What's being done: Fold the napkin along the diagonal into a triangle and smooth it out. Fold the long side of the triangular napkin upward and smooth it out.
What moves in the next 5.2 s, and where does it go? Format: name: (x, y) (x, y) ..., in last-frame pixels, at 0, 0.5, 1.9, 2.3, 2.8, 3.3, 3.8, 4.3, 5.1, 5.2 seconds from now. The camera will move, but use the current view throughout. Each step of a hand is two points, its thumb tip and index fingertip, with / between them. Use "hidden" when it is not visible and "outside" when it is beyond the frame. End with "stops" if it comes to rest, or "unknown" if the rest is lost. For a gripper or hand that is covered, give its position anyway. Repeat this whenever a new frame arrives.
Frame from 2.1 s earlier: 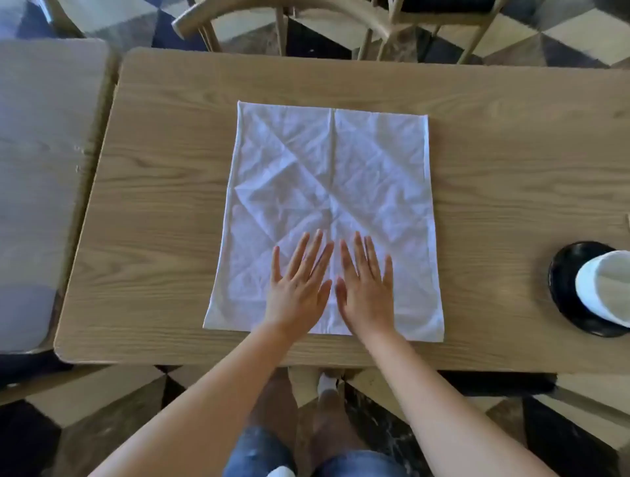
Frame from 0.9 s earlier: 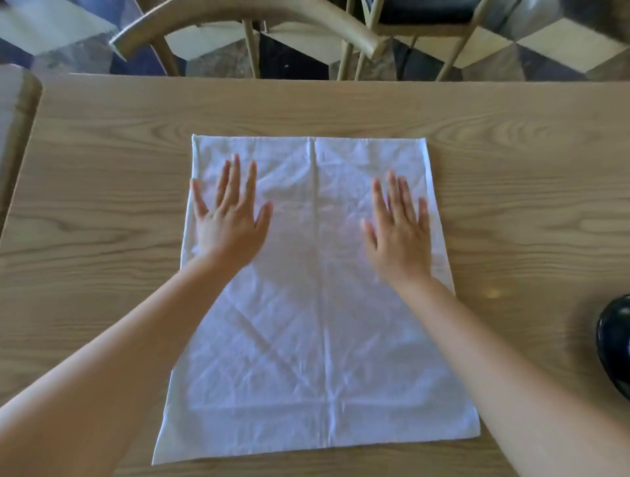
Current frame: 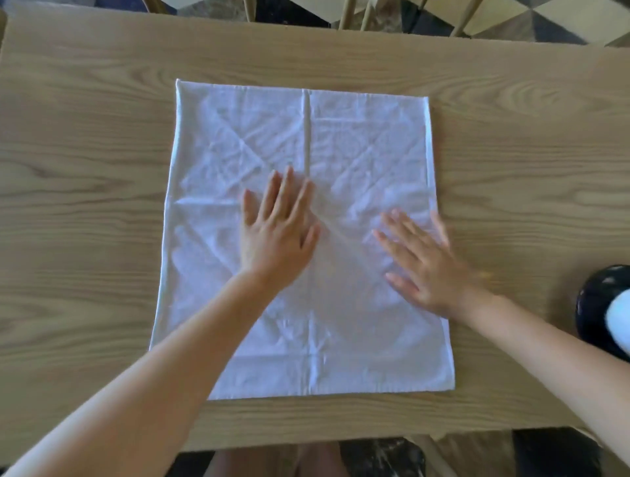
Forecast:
white cloth napkin: (307, 236) (307, 236) (271, 212) (272, 210) (283, 182) (274, 186) (266, 219) stops
left hand: (315, 225)/(307, 183) (407, 406)/(395, 346) (178, 203)/(175, 206) (171, 196)/(166, 197) (206, 321)/(202, 280) (207, 337)/(194, 293) (253, 180)/(252, 137) (227, 171)/(216, 128) (239, 137)/(223, 82) (241, 137)/(225, 97)
right hand: (385, 269)/(376, 227) (460, 385)/(426, 358) (208, 125)/(211, 125) (213, 120)/(212, 120) (230, 272)/(226, 231) (262, 270)/(260, 223) (267, 182)/(273, 143) (392, 136)/(406, 101) (363, 124)/(358, 87) (363, 123)/(365, 99)

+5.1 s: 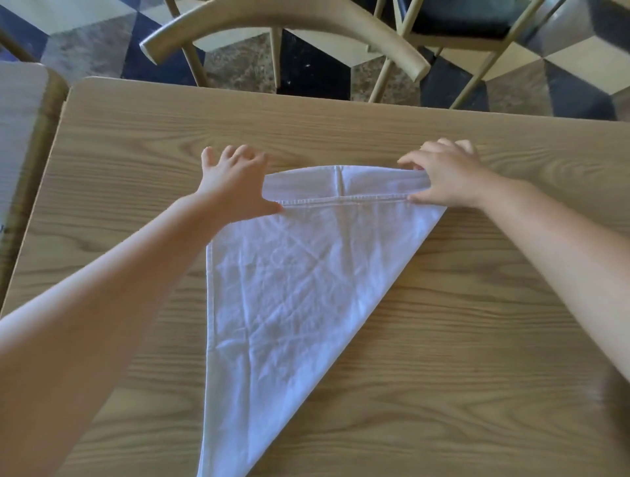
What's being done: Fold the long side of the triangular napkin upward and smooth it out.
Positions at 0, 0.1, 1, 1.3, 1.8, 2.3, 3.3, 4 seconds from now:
white cloth napkin: (300, 275) (301, 276) (298, 291) (299, 291) (303, 302) (300, 292) (353, 381) (345, 378)
left hand: (283, 208)/(269, 153) (284, 209)/(269, 168) (250, 241)/(254, 218) (278, 210)/(262, 212) (354, 239)/(354, 201) (299, 239)/(291, 197) (354, 300)/(346, 280) (347, 293)/(306, 244)
right hand: (405, 196)/(400, 160) (405, 195)/(407, 173) (467, 214)/(448, 198) (435, 190)/(449, 200) (396, 208)/(408, 171) (451, 197)/(451, 189) (406, 289)/(426, 247) (510, 351)/(519, 326)

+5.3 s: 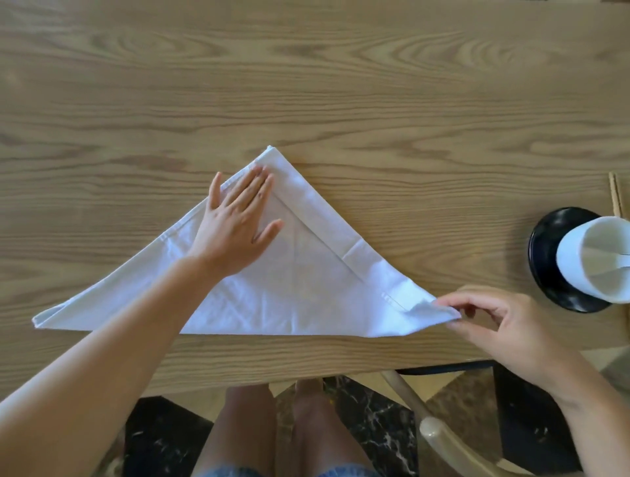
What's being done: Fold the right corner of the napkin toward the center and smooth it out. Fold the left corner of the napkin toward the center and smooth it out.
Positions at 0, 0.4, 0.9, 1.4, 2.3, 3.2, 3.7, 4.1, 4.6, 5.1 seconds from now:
white cloth napkin: (276, 270) (261, 272) (245, 280) (244, 280) (249, 267) (249, 265) (258, 235) (243, 249) (206, 258) (221, 261)
left hand: (279, 217)/(267, 172) (275, 214)/(256, 163) (282, 220)/(271, 178) (273, 211)/(271, 170) (291, 207)/(291, 164) (293, 211)/(293, 162) (207, 289)/(197, 249) (85, 325)/(57, 294) (44, 300)/(45, 309) (94, 234)/(150, 229)
right hand: (433, 322)/(427, 313) (298, 192)/(299, 195) (275, 150)/(278, 160) (272, 146)/(277, 152) (308, 256)/(325, 213) (274, 327)/(272, 286) (220, 273)/(217, 228) (203, 273)/(200, 230) (117, 294)/(108, 264) (202, 202)/(196, 214)

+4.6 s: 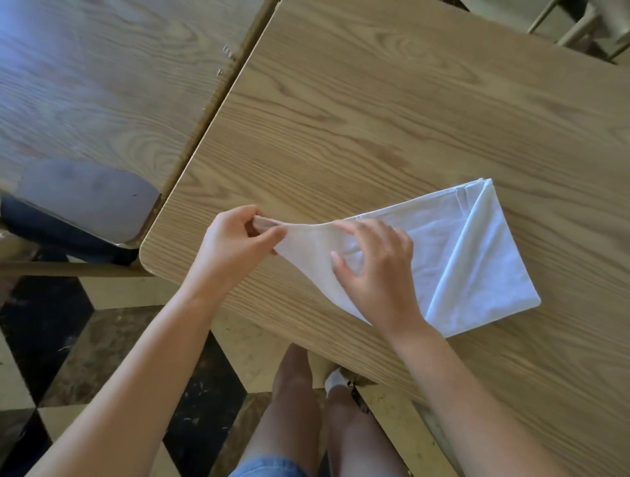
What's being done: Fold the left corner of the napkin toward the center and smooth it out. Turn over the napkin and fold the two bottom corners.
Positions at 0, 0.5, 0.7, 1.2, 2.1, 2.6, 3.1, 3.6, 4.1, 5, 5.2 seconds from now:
white cloth napkin: (423, 258) (440, 268) (449, 263) (441, 261) (438, 264) (436, 264) (437, 260) (438, 257) (437, 259) (498, 246) (500, 254)
left hand: (279, 227)/(274, 234) (386, 203)/(407, 215) (416, 230)/(420, 199) (422, 246)/(419, 209) (393, 347)/(431, 325) (439, 233)/(437, 190) (399, 242)/(389, 201) (420, 202)/(422, 185) (413, 202)/(415, 194) (413, 274)/(441, 262) (463, 244)/(465, 221)
right hand: (334, 250)/(336, 223) (447, 210)/(442, 218) (470, 202)/(468, 207) (480, 189)/(493, 164) (464, 201)/(470, 164) (462, 203)/(468, 164) (462, 199)/(481, 158) (487, 239)/(509, 225) (494, 238)/(498, 233) (519, 339)/(532, 299) (529, 293)/(552, 250)

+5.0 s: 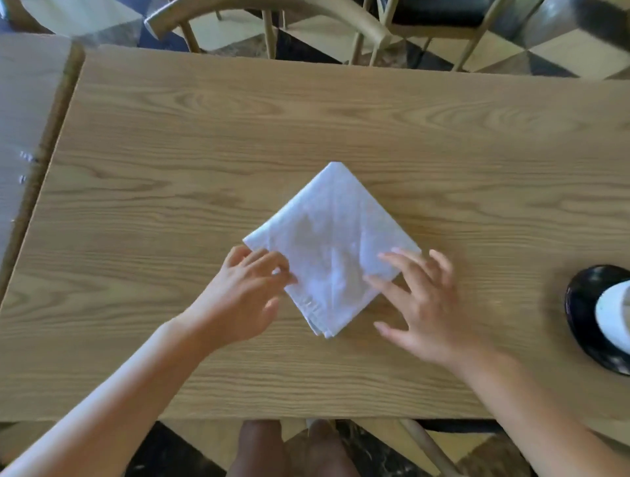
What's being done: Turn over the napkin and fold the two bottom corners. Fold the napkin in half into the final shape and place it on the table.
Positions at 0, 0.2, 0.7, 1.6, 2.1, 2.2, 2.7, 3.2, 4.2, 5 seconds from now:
white cloth napkin: (332, 246) (333, 253) (335, 276) (338, 302) (339, 304) (339, 303) (343, 269) (344, 267) (342, 265) (353, 266)
left hand: (271, 301)/(291, 280) (295, 259)/(296, 236) (331, 332)/(332, 266) (309, 360)/(313, 350) (303, 339)/(313, 342) (300, 340)/(312, 339) (306, 261)/(305, 259) (309, 252)/(308, 245) (310, 271)/(322, 239) (334, 231)/(338, 232)
right hand: (381, 319)/(376, 280) (369, 276)/(372, 233) (343, 298)/(349, 251) (366, 360)/(357, 355) (379, 338)/(368, 348) (383, 336)/(375, 344) (389, 273)/(388, 271) (394, 264)/(394, 272) (361, 283)/(362, 245) (396, 292)/(421, 273)

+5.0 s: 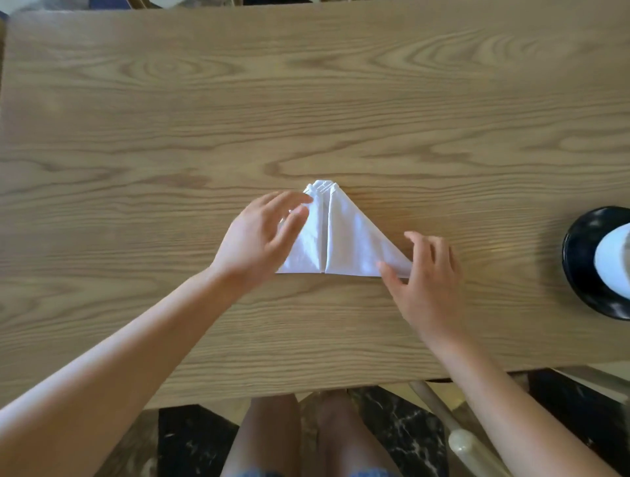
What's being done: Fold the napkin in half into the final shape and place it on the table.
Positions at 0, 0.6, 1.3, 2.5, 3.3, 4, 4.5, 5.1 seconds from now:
white cloth napkin: (333, 238) (352, 231) (324, 232) (311, 253) (318, 264) (323, 269) (350, 267) outside
left hand: (302, 204)/(312, 203) (315, 163)/(337, 204) (322, 192)/(322, 201) (302, 273)/(294, 235) (295, 329)/(295, 282) (319, 252)/(317, 255) (354, 277)/(351, 243) (611, 421)/outside
right hand: (382, 260)/(409, 236) (424, 228)/(436, 225) (324, 253)/(320, 256) (309, 223)/(308, 182) (327, 254)/(312, 208) (351, 266)/(355, 252) (389, 256)/(384, 255) outside

